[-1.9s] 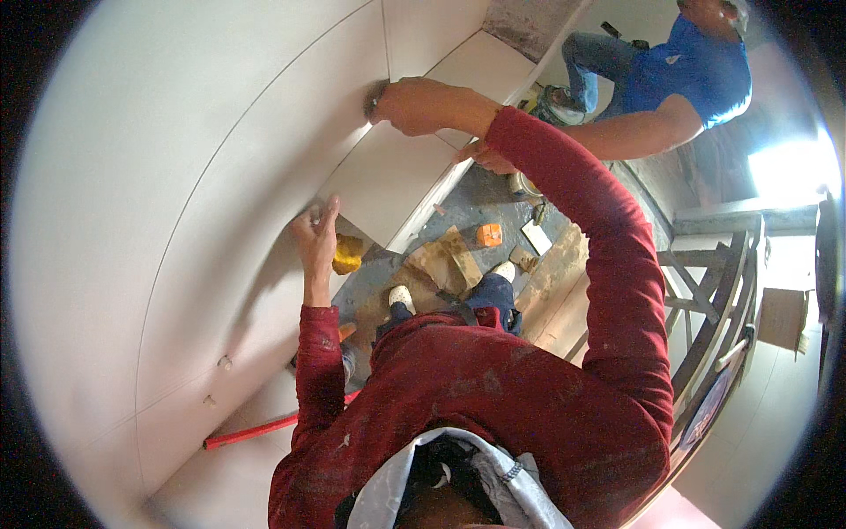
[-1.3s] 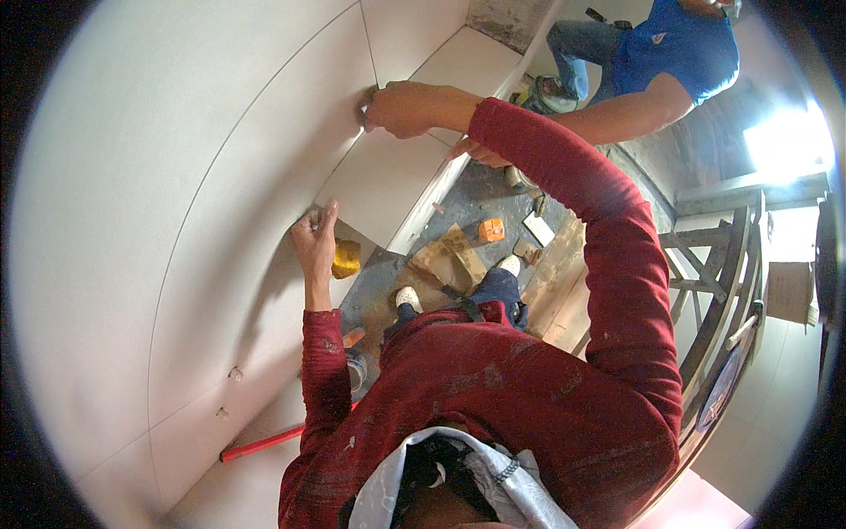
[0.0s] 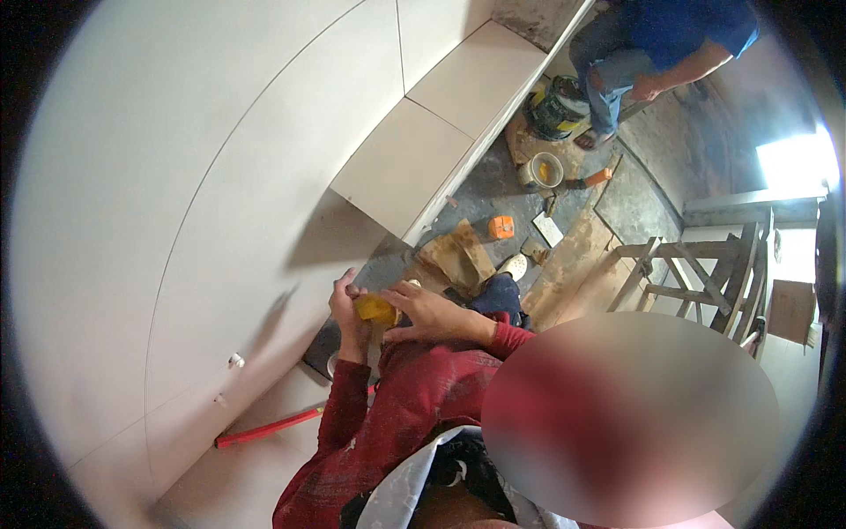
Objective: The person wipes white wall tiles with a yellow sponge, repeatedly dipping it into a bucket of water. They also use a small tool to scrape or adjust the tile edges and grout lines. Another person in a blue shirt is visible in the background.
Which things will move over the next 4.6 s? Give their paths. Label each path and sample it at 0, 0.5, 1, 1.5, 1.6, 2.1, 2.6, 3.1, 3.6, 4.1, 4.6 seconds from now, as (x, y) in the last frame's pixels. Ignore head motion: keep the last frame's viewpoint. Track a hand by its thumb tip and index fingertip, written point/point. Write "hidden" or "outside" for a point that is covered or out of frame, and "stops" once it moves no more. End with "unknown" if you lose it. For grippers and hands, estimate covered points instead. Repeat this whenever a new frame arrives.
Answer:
yellow sponge: (374, 308) (409, 314) (389, 298) (381, 286) (380, 284) (353, 274) (380, 290) (409, 286) (424, 299) (454, 311) (434, 313)
small thin blade tool: hidden hidden hidden hidden hidden hidden hidden hidden hidden (445, 288) (419, 291)
left hand: (344, 276)/(350, 269) (383, 283)/(400, 280) (370, 266)/(380, 275) (374, 268)/(384, 281) (377, 269)/(378, 275) (340, 245)/(343, 251) (393, 262)/(388, 267) (424, 258)/(416, 266) (438, 272)/(430, 276) (465, 289)/(459, 288) (435, 290)/(435, 287)
right hand: (393, 335)/(379, 296) (405, 326)/(411, 292) (381, 311)/(395, 284) (376, 302)/(377, 270) (376, 302)/(376, 267) (424, 294)/(421, 282) (531, 364)/(533, 364) (702, 421)/(706, 420) (703, 410)/(704, 412) (709, 414)/(712, 406) (726, 410)/(723, 415)

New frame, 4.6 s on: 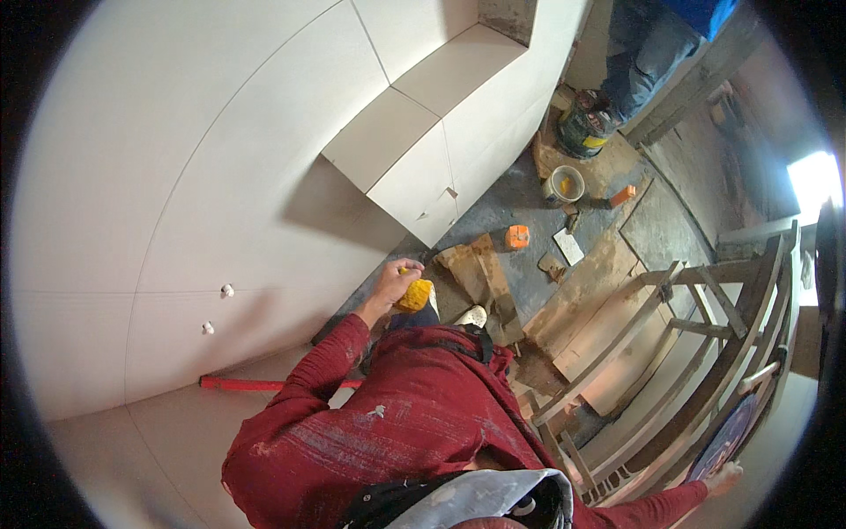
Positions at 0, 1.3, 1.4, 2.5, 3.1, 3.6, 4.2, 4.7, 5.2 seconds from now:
yellow sponge: (415, 295) (364, 213) (366, 212) (361, 212) (357, 213) (358, 215) (360, 219) (338, 221) (344, 221)
small thin blade tool: (404, 271) hidden hidden (346, 189) (344, 189) (344, 190) (348, 195) (344, 200) (343, 203)
left hand: (419, 273)/(421, 271) (362, 171)/(369, 188) (363, 172)/(369, 190) (362, 172)/(366, 191) (361, 174)/(356, 199) (362, 175)/(360, 195) (366, 181)/(362, 202) (337, 193)/(342, 190) (339, 195)/(344, 193)
right hand: (734, 463)/(730, 469) (385, 112)/(378, 108) (383, 111)/(376, 108) (395, 103)/(384, 104) (381, 109)/(383, 106) (382, 110)/(387, 108) (383, 104)/(375, 100) (350, 185)/(344, 170) (348, 197)/(346, 185)

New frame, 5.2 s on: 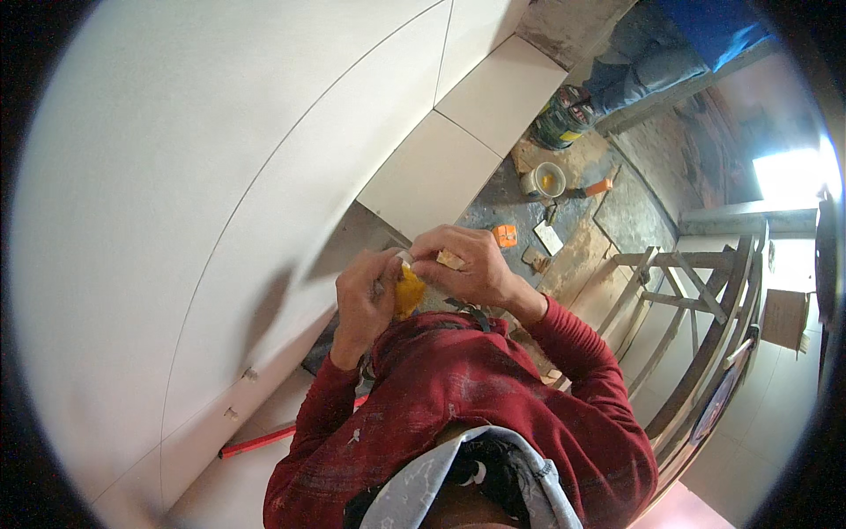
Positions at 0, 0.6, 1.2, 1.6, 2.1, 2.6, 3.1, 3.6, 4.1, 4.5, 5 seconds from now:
yellow sponge: (408, 291) (408, 318) (400, 276) (406, 269) (414, 267) (415, 266) (416, 264) (416, 263) (415, 263) (406, 268) (397, 271)
small thin blade tool: (402, 268) (411, 287) hidden hidden hidden hidden hidden hidden hidden (382, 238) (368, 242)
small wooden wedge: (406, 257) hidden hidden hidden hidden hidden hidden (411, 140) hidden hidden hidden
left hand: (396, 260)/(397, 254) (407, 283)/(409, 274) (397, 234)/(391, 234) (402, 223)/(400, 230) (410, 222)/(406, 236) (411, 224)/(406, 238) (413, 223)/(407, 233) (413, 222)/(406, 233) (412, 222)/(405, 233) (404, 225)/(394, 234) (394, 227)/(385, 244)
right hand: (419, 268)/(415, 252) (416, 275)/(414, 266) (438, 151)/(423, 145) (435, 135)/(420, 129) (430, 140)/(418, 135) (426, 143)/(423, 140) (426, 146)/(422, 139) (420, 141)/(419, 132) (418, 145)/(419, 142) (410, 143)/(415, 141) (398, 149)/(411, 154)

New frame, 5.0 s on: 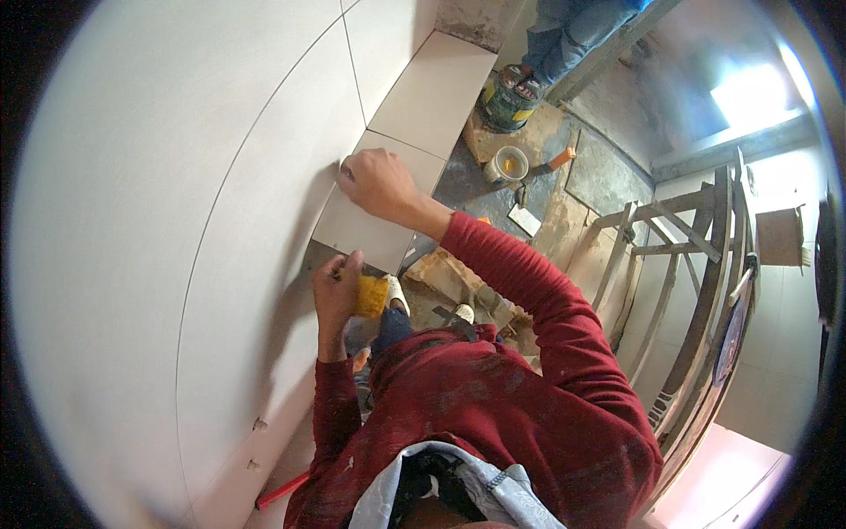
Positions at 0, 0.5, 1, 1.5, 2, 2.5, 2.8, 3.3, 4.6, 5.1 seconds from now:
yellow sponge: (371, 296) (375, 296) (376, 295) (366, 308) (368, 294) (371, 292) (372, 291) (368, 294) (363, 323) (386, 343)
small wooden wedge: hidden hidden (343, 156) (348, 178) (338, 191) (329, 205) (327, 208) stops
left hand: (357, 254)/(354, 273) (360, 254)/(356, 274) (363, 254)/(358, 275) (356, 267)/(357, 276) (351, 255)/(355, 262) (356, 254)/(358, 259) (358, 254)/(360, 262) (354, 255)/(358, 267) (368, 295)/(366, 296) (384, 315)/(380, 322)
right hand: (341, 178)/(356, 178) (348, 179)/(354, 178) (350, 184)/(355, 184) (384, 147)/(388, 142) (348, 190)/(357, 180) (337, 202)/(344, 213) (338, 208)/(347, 215) (343, 195)/(351, 193) (720, 356)/(723, 355) (720, 336)/(720, 339)

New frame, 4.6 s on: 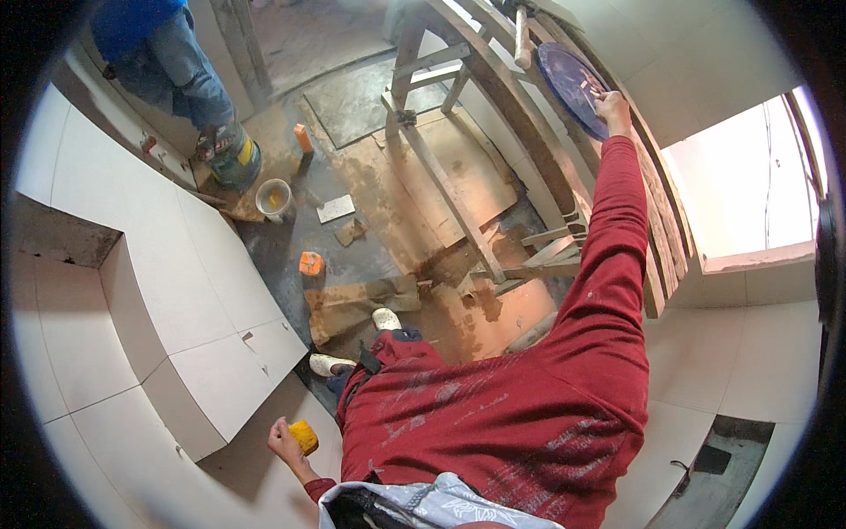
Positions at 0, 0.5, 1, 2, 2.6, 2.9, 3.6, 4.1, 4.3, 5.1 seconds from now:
yellow sponge: (303, 436) (326, 432) (286, 442) (256, 441) (257, 439) (263, 443) (277, 448) (292, 449) (295, 448) (288, 450)
small wooden wedge: hidden hidden hidden (144, 383) (131, 381) (123, 380) (137, 393) stops
left hand: (281, 421)/(285, 420) (301, 420)/(308, 425) (256, 438)/(261, 435) (222, 435)/(237, 430) (226, 435)/(236, 427) (233, 440)/(241, 432) (248, 440)/(257, 437) (268, 438)/(271, 434) (272, 435)/(274, 431) (265, 430)/(270, 429)
right hand: (596, 103)/(599, 98) (578, 86)/(581, 88) (192, 271)/(177, 278) (151, 369)/(146, 376) (144, 363)/(137, 374) (131, 362)/(125, 370) (217, 284)/(233, 292) (267, 327)/(283, 334) (269, 337)/(285, 341) (274, 345)/(286, 347)

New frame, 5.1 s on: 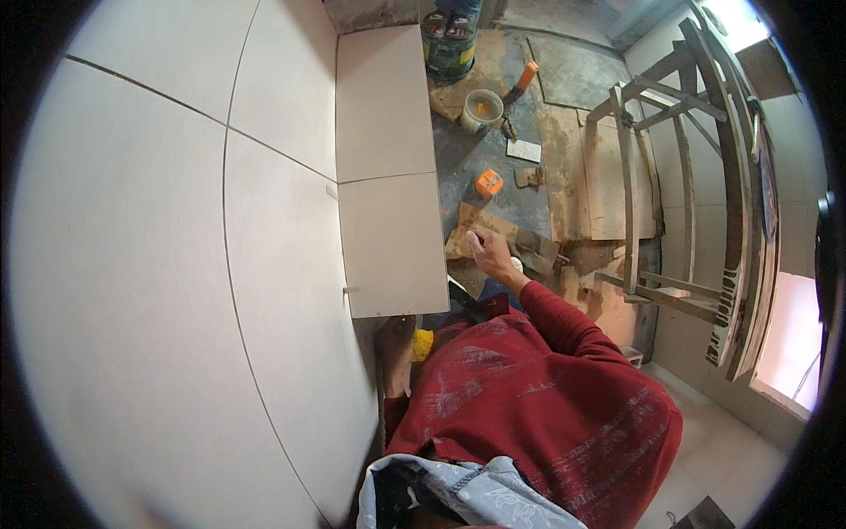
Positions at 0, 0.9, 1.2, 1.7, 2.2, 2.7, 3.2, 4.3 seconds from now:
yellow sponge: (422, 345) (427, 347) (427, 345) (426, 345) (439, 351) (500, 331) (527, 328) (391, 269)
small thin blade tool: hidden (392, 343) (392, 338) (397, 332) (416, 335) hidden hidden hidden
left hand: (412, 314)/(409, 315) (411, 324)/(415, 319) (410, 318)/(416, 323) (416, 317)/(417, 319) (431, 322)/(428, 322) (474, 316)/(475, 307) (506, 332)/(511, 322) (458, 360)/(461, 346)
right hand: (470, 234)/(477, 243) (476, 271)/(479, 270) (460, 294)/(468, 292) (475, 283)/(479, 285) (489, 317)/(489, 309) (511, 351)/(495, 315) (535, 336)/(532, 315) (413, 280)/(385, 281)

